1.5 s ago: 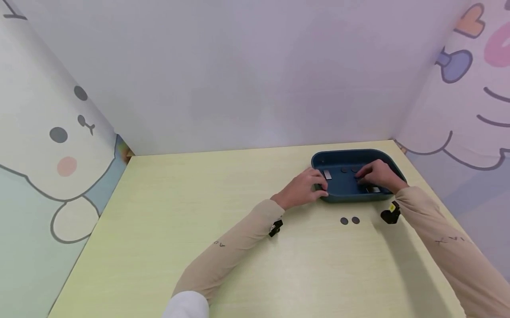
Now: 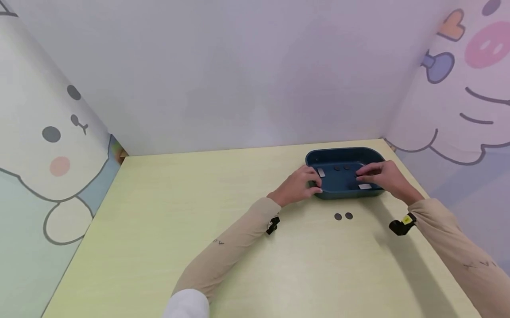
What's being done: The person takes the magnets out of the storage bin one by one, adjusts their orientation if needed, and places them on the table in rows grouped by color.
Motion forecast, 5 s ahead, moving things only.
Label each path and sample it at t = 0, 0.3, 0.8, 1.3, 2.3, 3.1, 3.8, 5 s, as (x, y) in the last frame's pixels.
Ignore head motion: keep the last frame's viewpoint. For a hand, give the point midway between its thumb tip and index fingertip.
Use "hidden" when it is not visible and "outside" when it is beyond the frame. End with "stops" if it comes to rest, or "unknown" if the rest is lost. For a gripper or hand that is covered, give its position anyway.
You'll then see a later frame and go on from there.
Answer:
black round magnet: (356, 176) (358, 177) (360, 181) (361, 184) (365, 197) (364, 204) (362, 210) (358, 213)
right hand: (361, 177) (362, 179) (364, 183) (367, 186) (371, 200) (371, 208) (368, 214) (363, 217)

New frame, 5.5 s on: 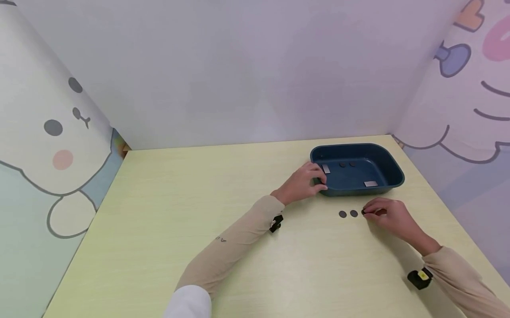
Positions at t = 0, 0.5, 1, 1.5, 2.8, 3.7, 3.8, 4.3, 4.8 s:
right hand: (369, 217) (371, 211) (375, 201) (380, 191) (376, 170) (370, 162) (370, 162) (369, 160) (364, 161)

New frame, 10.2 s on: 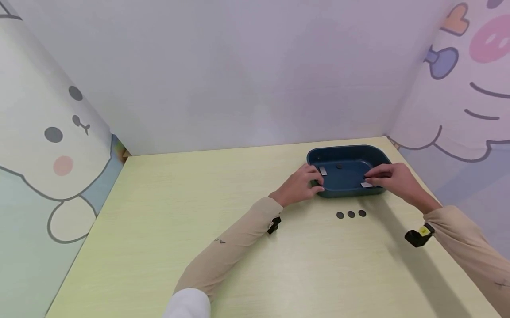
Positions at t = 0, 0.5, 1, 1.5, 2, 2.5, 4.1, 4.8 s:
black round magnet: (365, 178) (369, 181) (372, 184) (373, 187) (373, 191) (372, 195) (371, 208) (371, 210)
right hand: (371, 179) (376, 183) (378, 187) (378, 191) (378, 195) (378, 199) (376, 211) (377, 214)

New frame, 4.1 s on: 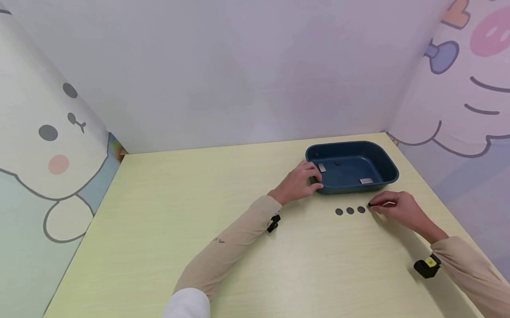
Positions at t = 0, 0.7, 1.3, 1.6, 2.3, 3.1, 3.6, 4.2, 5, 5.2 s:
right hand: (375, 208) (376, 211) (376, 213) (377, 212) (382, 199) (380, 183) (375, 177) (370, 170) (365, 165) (363, 163)

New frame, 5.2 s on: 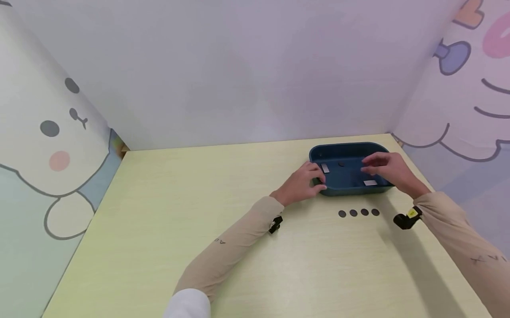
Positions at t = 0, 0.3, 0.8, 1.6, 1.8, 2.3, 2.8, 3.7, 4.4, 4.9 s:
right hand: (368, 165) (364, 164) (358, 161) (351, 160) (349, 161) (344, 163) (343, 163) (344, 167) stops

